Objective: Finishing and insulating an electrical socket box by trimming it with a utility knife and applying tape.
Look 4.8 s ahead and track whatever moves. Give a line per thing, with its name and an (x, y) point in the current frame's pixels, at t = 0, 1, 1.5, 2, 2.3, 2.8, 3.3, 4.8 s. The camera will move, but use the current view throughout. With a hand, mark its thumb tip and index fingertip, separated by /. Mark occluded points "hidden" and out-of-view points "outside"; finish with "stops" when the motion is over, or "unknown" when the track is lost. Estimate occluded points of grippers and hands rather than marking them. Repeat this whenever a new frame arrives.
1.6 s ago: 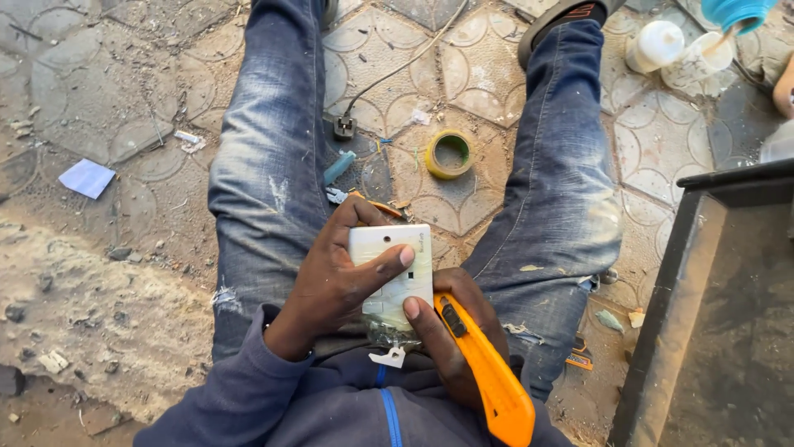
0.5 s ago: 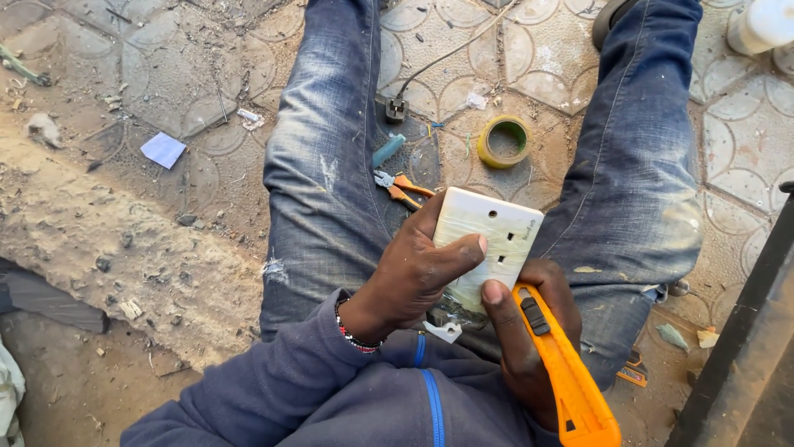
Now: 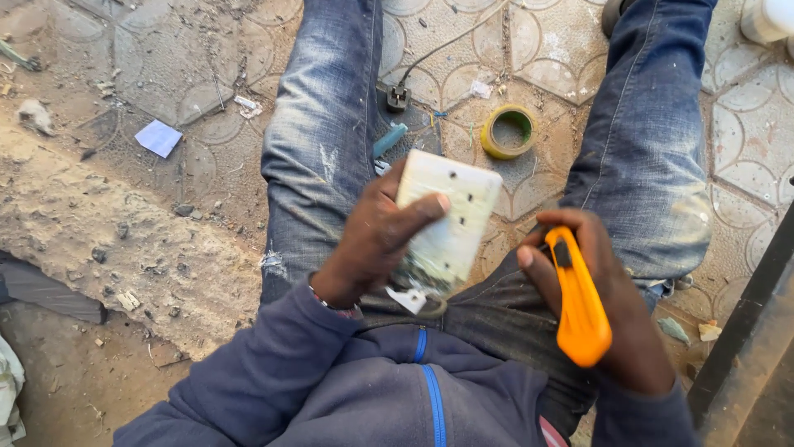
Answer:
white electrical socket: (444, 226) (436, 308) (440, 317) (437, 322) (437, 321) (440, 327) (438, 324) (436, 310)
orange utility knife: (577, 296) (591, 323) (573, 338) (597, 328) (592, 335) (589, 331) (590, 334) (595, 332)
left hand: (442, 208)/(445, 183) (444, 265)/(468, 253) (449, 288)/(474, 263) (451, 287)/(477, 266) (453, 271)/(472, 273) (459, 267)/(478, 277) (455, 267)/(473, 277) (445, 259)/(466, 252)
right hand: (524, 260)/(545, 222) (517, 326)/(514, 308) (505, 338)/(512, 305) (521, 332)/(525, 299) (524, 341)/(517, 318) (507, 332)/(517, 316) (514, 330)/(518, 306) (517, 323)/(530, 295)

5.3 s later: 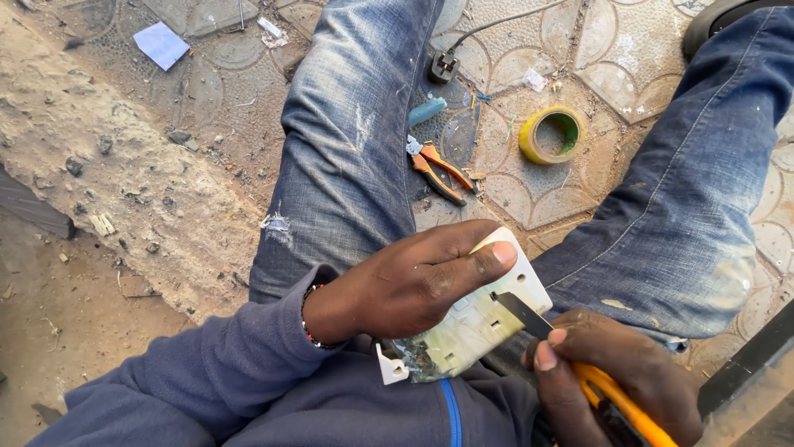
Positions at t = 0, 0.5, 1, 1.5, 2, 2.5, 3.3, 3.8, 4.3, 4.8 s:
white electrical socket: (471, 317) (472, 311) (472, 312) (472, 312) (474, 308) (476, 310) (480, 309) (474, 301) (482, 298) (483, 296)
orange utility knife: (624, 407) (641, 407) (616, 407) (634, 404) (625, 409) (607, 406) (652, 406) (678, 406) (621, 391) (680, 405)
left hand: (498, 269)/(507, 267) (495, 255)/(498, 263) (491, 274)/(505, 251) (495, 258)/(495, 263) (490, 274)/(501, 245) (492, 272)/(498, 256) (496, 258)/(506, 258) (500, 244)/(498, 264) (514, 275)/(511, 274) (511, 269)/(502, 266)
right hand: (540, 357)/(568, 341) (560, 368)/(578, 343) (536, 360)/(552, 339) (528, 361)/(538, 333) (550, 376)/(559, 345) (530, 354)/(558, 336) (571, 354)/(607, 337) (593, 348)/(633, 328) (556, 327)/(587, 308) (599, 347)/(626, 325)

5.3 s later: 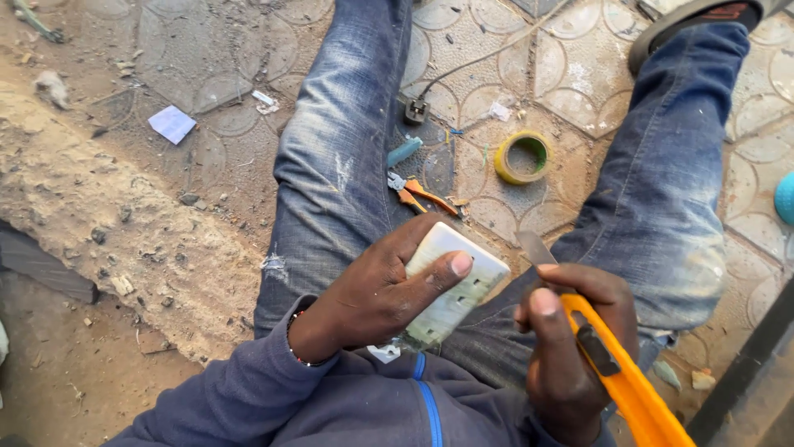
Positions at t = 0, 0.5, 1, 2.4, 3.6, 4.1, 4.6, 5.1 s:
white electrical socket: (447, 292) (442, 278) (405, 205) (450, 183) (442, 228) (392, 148) (366, 122) (395, 137)
orange utility knife: (617, 370) (603, 317) (481, 217) (519, 111) (503, 183) (479, 214) (490, 241) (490, 241)
left hand: (462, 264)/(465, 250) (458, 263)/(466, 238) (408, 177)/(425, 146) (468, 151)/(502, 54) (460, 212)/(514, 134) (397, 108)/(415, 70) (347, 71)/(394, 51) (413, 86)/(416, 67)
right hand: (545, 299)/(555, 273) (522, 258)/(526, 236) (504, 241)/(518, 253) (500, 180)/(489, 177) (488, 182)/(487, 238) (488, 242)/(493, 245) (472, 214)/(483, 213) (434, 105)/(394, 122)

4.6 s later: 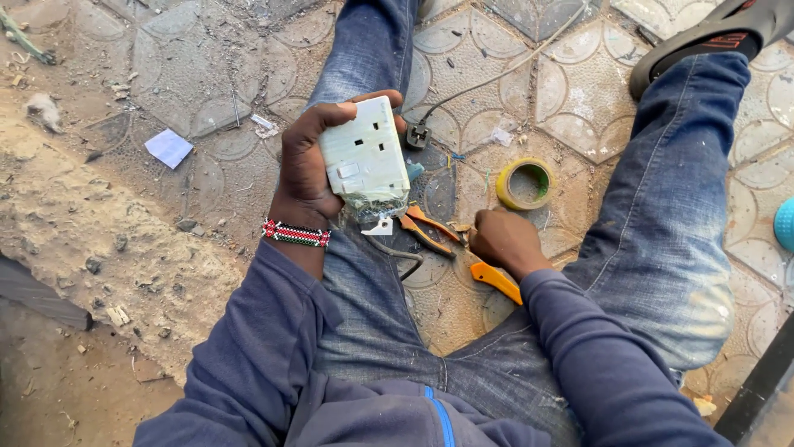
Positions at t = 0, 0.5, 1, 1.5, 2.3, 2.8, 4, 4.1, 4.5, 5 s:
white electrical socket: (366, 159) (394, 173) (366, 145) (365, 149) (404, 174) (441, 202) (485, 183) (485, 193) (485, 201) (477, 200)
black plug with cord: (417, 135) (418, 133) (419, 131) (433, 124) (477, 194) (484, 212) (502, 228) (510, 233) (507, 239) (501, 241)
left hand: (346, 113)/(393, 89) (412, 127)/(415, 105) (353, 92)/(363, 80) (336, 100)/(365, 84) (365, 104)/(419, 111) (414, 145)/(468, 160) (468, 188)/(490, 167) (478, 208)/(497, 174) (475, 224)/(494, 175) (453, 211)/(490, 177)
right hand: (472, 236)/(484, 234) (433, 143)/(394, 154) (414, 143)/(435, 122) (408, 137)/(436, 108) (499, 184)/(453, 174) (490, 209)/(493, 183) (527, 205)/(523, 156) (534, 220)/(529, 167) (531, 237)/(535, 184) (518, 232)/(524, 178)

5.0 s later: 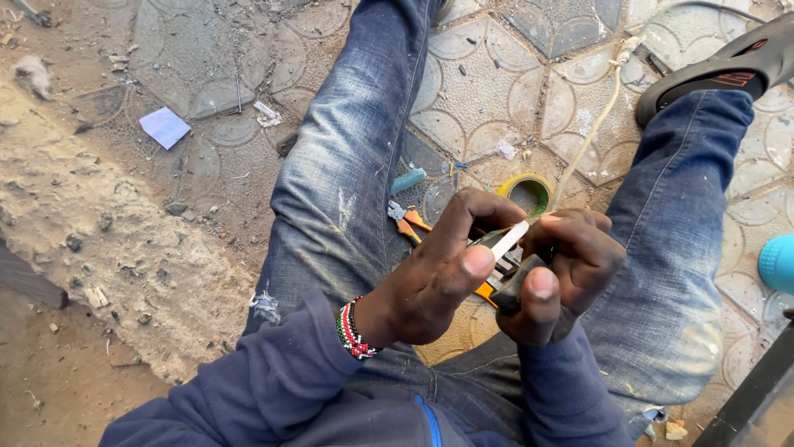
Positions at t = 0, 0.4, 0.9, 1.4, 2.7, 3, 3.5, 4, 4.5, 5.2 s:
white electrical socket: (504, 245) (500, 254) (509, 253) (504, 250) (434, 275) (419, 229) (400, 218) (388, 255) (377, 265) (387, 249)
black plug with cord: (519, 284) (529, 290) (525, 289) (519, 284) (462, 283) (434, 270) (399, 265) (406, 248) (401, 242) (425, 229)
left hand: (481, 258)/(516, 219) (478, 251)/(519, 219) (486, 272)/(523, 224) (483, 271)/(514, 224) (434, 245)/(464, 222) (415, 239)/(435, 246) (423, 249)/(438, 236) (397, 210)/(433, 201) (395, 176)/(417, 167) (371, 171)/(425, 155)
right hand: (539, 279)/(549, 221) (552, 287)/(547, 230) (556, 284)/(564, 220) (543, 275)/(546, 215) (484, 264)/(473, 228) (452, 242)/(444, 199) (416, 231)/(393, 184) (427, 184)/(394, 173) (417, 172)/(413, 216) (432, 157)/(422, 200)

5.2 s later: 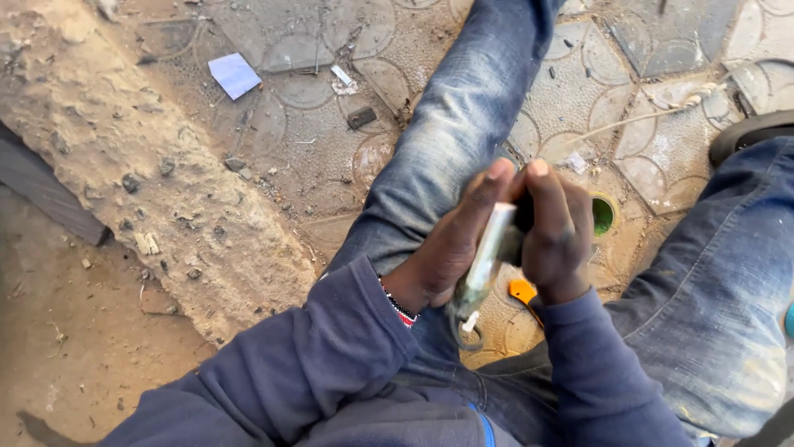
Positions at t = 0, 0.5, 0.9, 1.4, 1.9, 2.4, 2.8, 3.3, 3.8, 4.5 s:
white electrical socket: (484, 258) (540, 100) (526, 103) stops
orange utility knife: (525, 294) (525, 294) (525, 294) (525, 294) (525, 294) (520, 268) (636, 227) (625, 203) (603, 253) (598, 171)
black plug with cord: (516, 242) (560, 107) (537, 91) stops
yellow tape roll: (600, 215) (600, 215) (600, 215) (599, 209) (591, 235) (575, 243) (681, 306) (664, 288) (657, 292) (603, 230)
left hand: (490, 172)/(535, 164) (490, 139)/(498, 120) (481, 148)/(511, 138) (482, 169)/(506, 134) (515, 184)/(516, 149) (494, 165)/(518, 158) (594, 242)/(611, 227) (601, 221)/(609, 195) (596, 214)/(590, 207) (553, 137)/(565, 129)
right hand: (540, 168)/(509, 209) (578, 57)/(561, 83) (576, 73)/(568, 73) (562, 225)/(611, 195) (539, 248)/(560, 242) (516, 267)/(519, 258) (671, 215)/(618, 213) (623, 211)/(590, 228) (655, 318)/(684, 284) outside

